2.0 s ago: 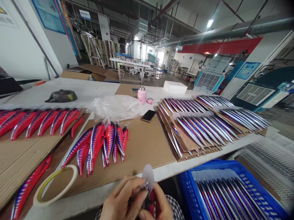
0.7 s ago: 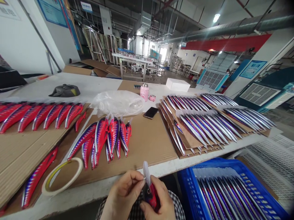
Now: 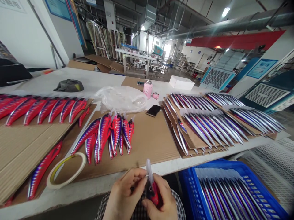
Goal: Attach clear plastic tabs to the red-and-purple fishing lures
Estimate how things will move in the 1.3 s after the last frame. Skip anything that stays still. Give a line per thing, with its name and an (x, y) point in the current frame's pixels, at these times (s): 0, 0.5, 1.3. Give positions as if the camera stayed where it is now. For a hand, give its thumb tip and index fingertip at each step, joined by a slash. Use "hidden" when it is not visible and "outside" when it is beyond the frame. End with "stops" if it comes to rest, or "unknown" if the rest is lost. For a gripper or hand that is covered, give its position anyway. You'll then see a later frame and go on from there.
left hand: (143, 180)/(146, 177) (143, 181)/(147, 179) (144, 182)/(146, 186)

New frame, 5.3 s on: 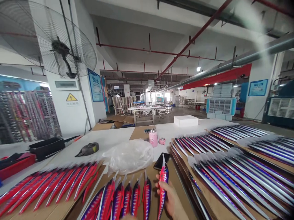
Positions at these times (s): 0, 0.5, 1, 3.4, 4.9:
red-and-purple fishing lure: (163, 185) (163, 182) (163, 182) outside outside
right hand: (159, 182)/(159, 177) (159, 180)/(158, 181) (161, 178)/(159, 179) outside outside

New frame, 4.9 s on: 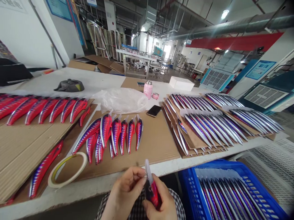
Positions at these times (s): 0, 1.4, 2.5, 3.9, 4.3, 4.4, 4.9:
red-and-purple fishing lure: (152, 193) (153, 195) (153, 199) hidden hidden hidden hidden
red-and-purple fishing lure: (139, 132) (139, 132) (139, 132) (139, 132) (137, 133) (138, 131) (151, 125)
left hand: (145, 179)/(145, 176) (144, 182)/(144, 188) (145, 181)/(141, 184) unknown
right hand: (150, 205)/(151, 176) (150, 209)/(150, 178) (152, 213)/(148, 182) unknown

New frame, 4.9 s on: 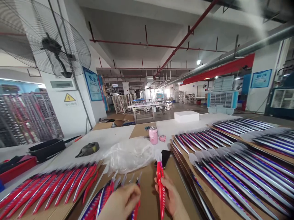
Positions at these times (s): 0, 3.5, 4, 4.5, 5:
red-and-purple fishing lure: (161, 186) hidden outside outside outside

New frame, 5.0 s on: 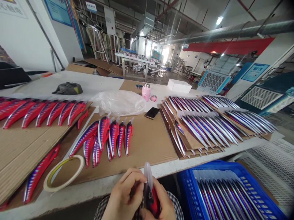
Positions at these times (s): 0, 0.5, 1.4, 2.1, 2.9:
left hand: (141, 184)/(146, 186) (135, 184)/(141, 181) (142, 183)/(143, 182) (140, 184)/(144, 184) (138, 186)/(138, 194)
right hand: (144, 212)/(149, 178) (145, 212)/(149, 177) (148, 212)/(150, 178) (146, 216)/(146, 179) (151, 213)/(148, 182)

